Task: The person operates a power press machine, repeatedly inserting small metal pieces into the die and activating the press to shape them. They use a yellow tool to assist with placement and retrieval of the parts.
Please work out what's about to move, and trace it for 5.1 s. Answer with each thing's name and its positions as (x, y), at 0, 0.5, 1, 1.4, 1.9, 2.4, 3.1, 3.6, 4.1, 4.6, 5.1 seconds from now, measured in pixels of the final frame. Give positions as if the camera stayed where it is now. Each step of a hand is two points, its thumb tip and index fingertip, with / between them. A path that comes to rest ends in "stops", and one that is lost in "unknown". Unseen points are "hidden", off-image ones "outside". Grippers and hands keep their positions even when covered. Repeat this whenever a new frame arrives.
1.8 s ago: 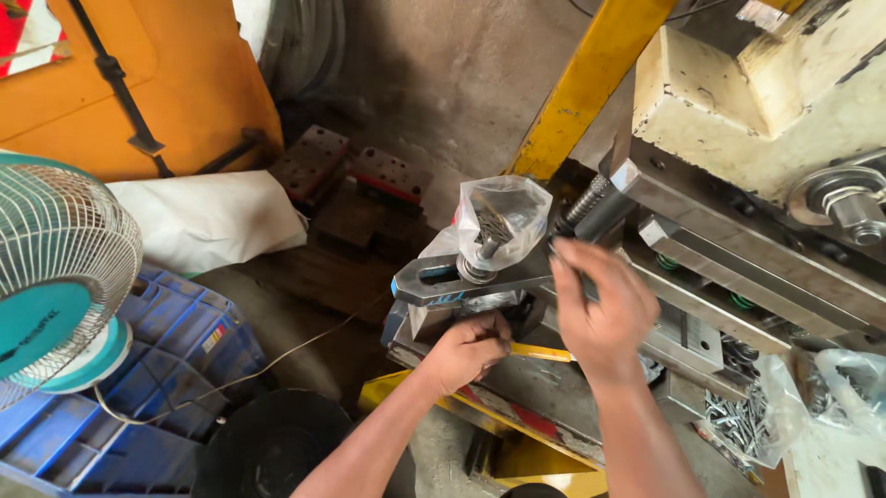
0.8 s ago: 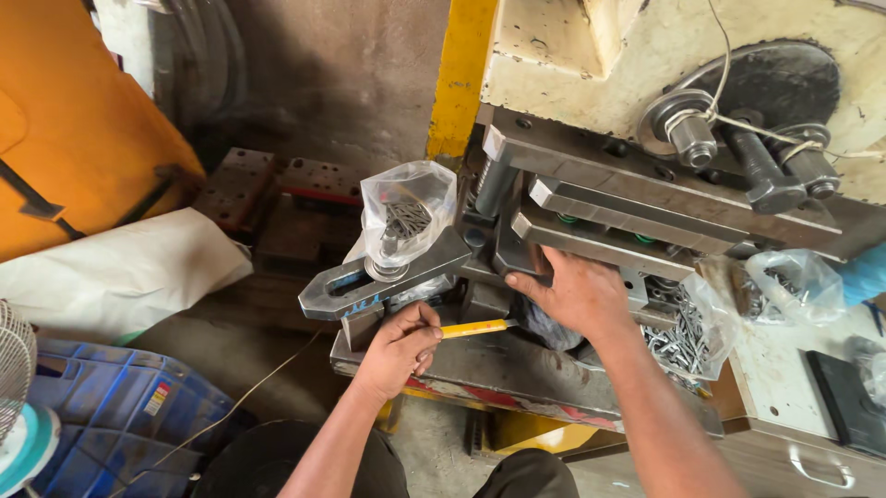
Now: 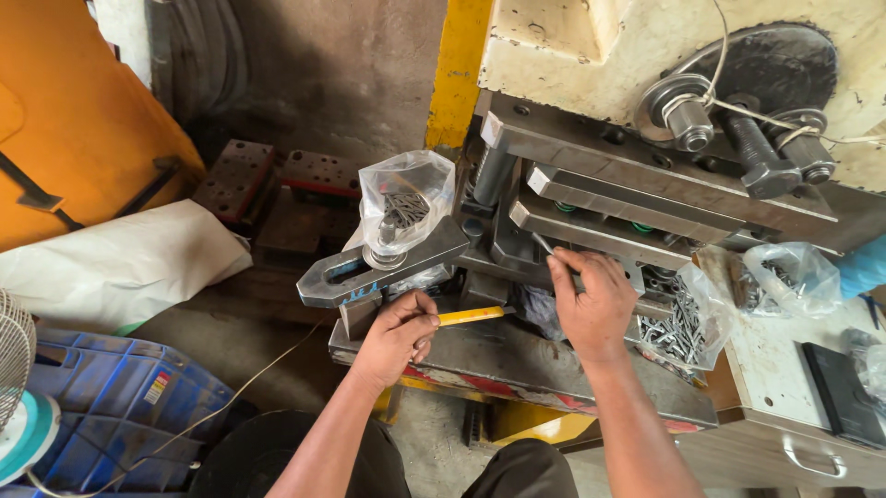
left hand: (436, 319)/(431, 320) (434, 319)/(431, 321) (435, 321)/(431, 322) (432, 322)/(430, 321) (437, 322)/(432, 320) (450, 316)/(451, 306) (433, 321)/(430, 320) stops
right hand: (551, 259)/(559, 253) (504, 279)/(527, 230) (512, 270)/(543, 217) (518, 276)/(555, 240) (477, 382)/(491, 356) (468, 344)/(473, 327) (530, 311)/(556, 268) (520, 260)/(554, 221) (521, 263)/(550, 215) (535, 268)/(569, 216) (522, 279)/(551, 207)

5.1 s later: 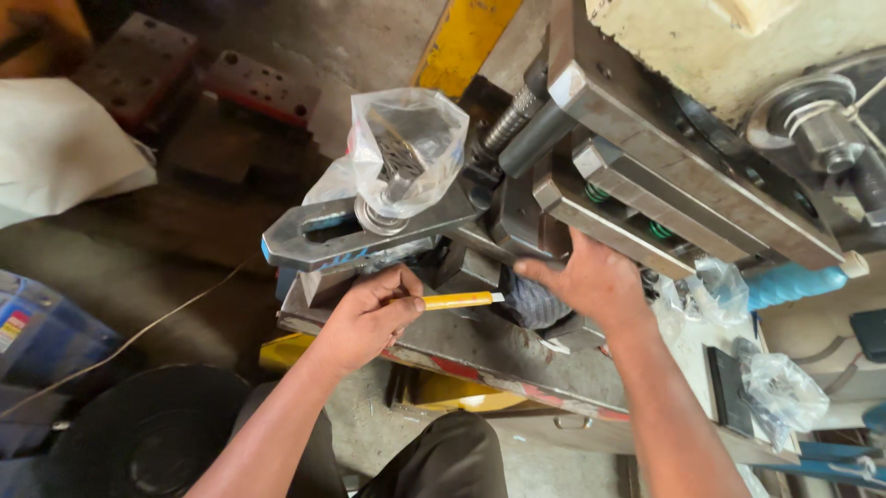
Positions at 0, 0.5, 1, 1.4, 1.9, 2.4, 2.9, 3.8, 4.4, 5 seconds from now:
yellow flat tool with metal tip: (457, 300) (456, 302) (458, 305) (520, 289) (588, 267) (559, 256) (563, 249) (513, 311) (482, 320) (475, 318)
left hand: (420, 306)/(417, 305) (417, 306)/(414, 307) (417, 308)/(412, 313) (476, 297)/(472, 300) (565, 271)/(565, 273) (532, 264)/(531, 264) (546, 246)/(545, 244) (478, 313)/(475, 314) (445, 315)/(441, 314) (436, 311)/(434, 310)
right hand: (517, 269)/(561, 196) (519, 279)/(567, 201) (527, 279)/(567, 233) (544, 374)/(550, 362) (545, 384)/(551, 368) (596, 340)/(643, 307) (575, 302)/(616, 261) (580, 303)/(622, 271) (568, 301)/(618, 267) (602, 312)/(630, 294)

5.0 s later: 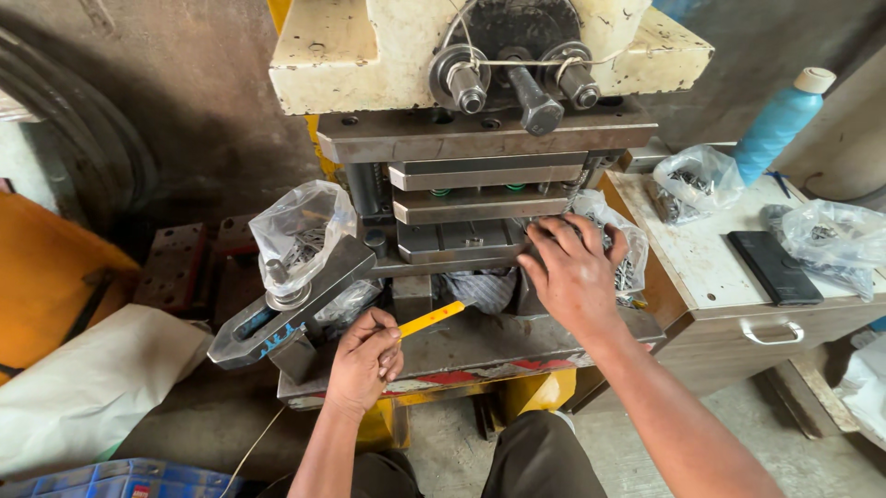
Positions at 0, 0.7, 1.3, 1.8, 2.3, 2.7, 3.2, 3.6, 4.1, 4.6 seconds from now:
small thin metal pin: hidden (561, 267) (513, 228) hidden hidden hidden hidden hidden hidden hidden
right hand: (524, 258)/(534, 231) (568, 265)/(576, 241) (522, 251)/(519, 242) (496, 271)/(518, 221) (473, 252)/(500, 194) (467, 253)/(498, 198) (504, 296)/(513, 264) (500, 359)/(522, 320) (504, 371)/(521, 325) (508, 372)/(525, 325)

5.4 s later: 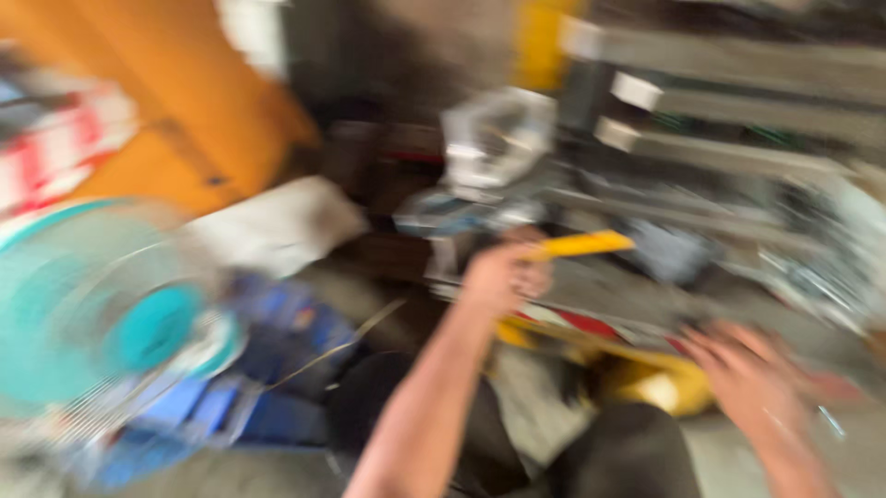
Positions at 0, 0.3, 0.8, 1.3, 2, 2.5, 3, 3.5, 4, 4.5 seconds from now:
left hand: (534, 239)/(538, 246) (550, 227)/(550, 226) (542, 251)/(539, 249) (545, 253)/(538, 257) stops
right hand: (702, 361)/(685, 331) (621, 277)/(617, 255) (701, 290)/(718, 266) (637, 203)/(680, 147) (650, 192)/(685, 142) (642, 188)/(686, 140) (646, 175)/(696, 142) (651, 167)/(697, 141) (643, 160)/(695, 147) (639, 156)/(695, 138)

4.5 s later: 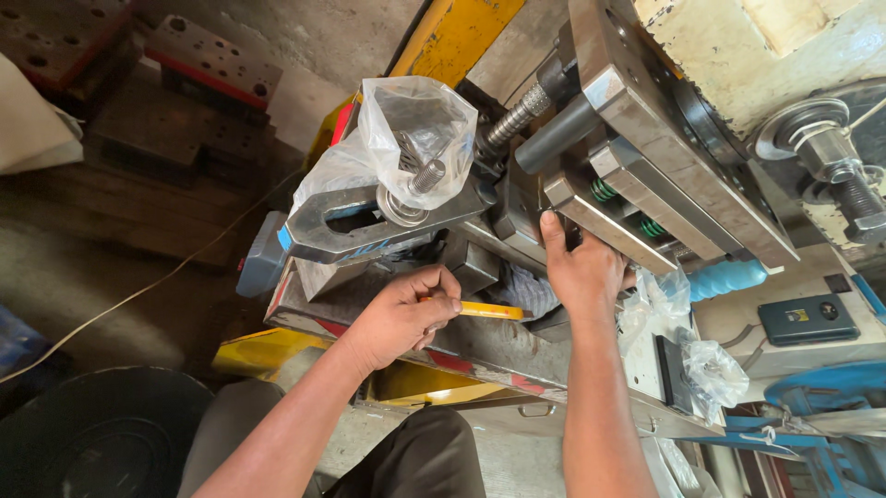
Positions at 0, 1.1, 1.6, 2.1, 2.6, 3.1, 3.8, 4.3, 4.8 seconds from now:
yellow flat tool with metal tip: (489, 311) (490, 311) (491, 309) (491, 311) (491, 307) (477, 307) (479, 321) (474, 323) (463, 324)
left hand: (458, 306)/(451, 306) (457, 308)/(451, 306) (456, 309)/(448, 308) (452, 305)/(447, 307) (451, 302)/(446, 306) (438, 300)/(438, 301) (441, 311)/(438, 312) (435, 313)/(427, 315) (426, 310)/(422, 311)
right hand: (546, 219)/(577, 213) (559, 256)/(592, 225) (528, 270)/(590, 223) (552, 296)/(617, 249) (547, 280)/(596, 230) (576, 356)/(600, 334) (559, 360)/(550, 370) (560, 361)/(547, 369) (553, 353)/(544, 369)

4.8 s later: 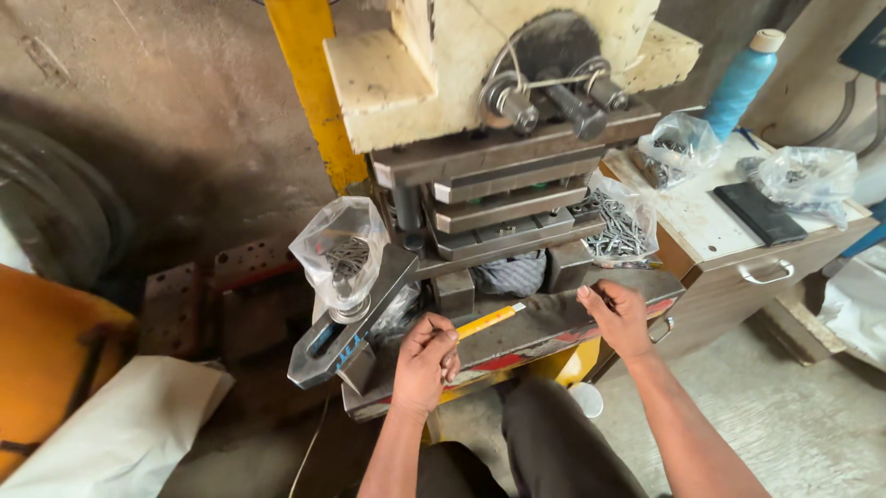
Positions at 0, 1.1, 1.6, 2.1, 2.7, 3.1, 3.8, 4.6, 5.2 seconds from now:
yellow flat tool with metal tip: (485, 322) (505, 222) (522, 218) (471, 311) (469, 318) (468, 310) (490, 224) (521, 240) (484, 300)
left hand: (452, 333)/(450, 335) (489, 242)/(487, 242) (505, 237)/(504, 236) (443, 331)/(442, 329) (437, 339)/(440, 333) (442, 337)/(443, 333) (477, 231)/(478, 229) (495, 266)/(497, 261) (454, 317)/(455, 314)
right hand: (580, 289)/(586, 304) (588, 307)/(601, 309) (592, 309)/(598, 306) (544, 244)/(562, 190) (651, 217)/(660, 211) (610, 268)/(608, 261) (603, 290)/(601, 279) (602, 285)/(601, 276) (541, 237)/(550, 189)

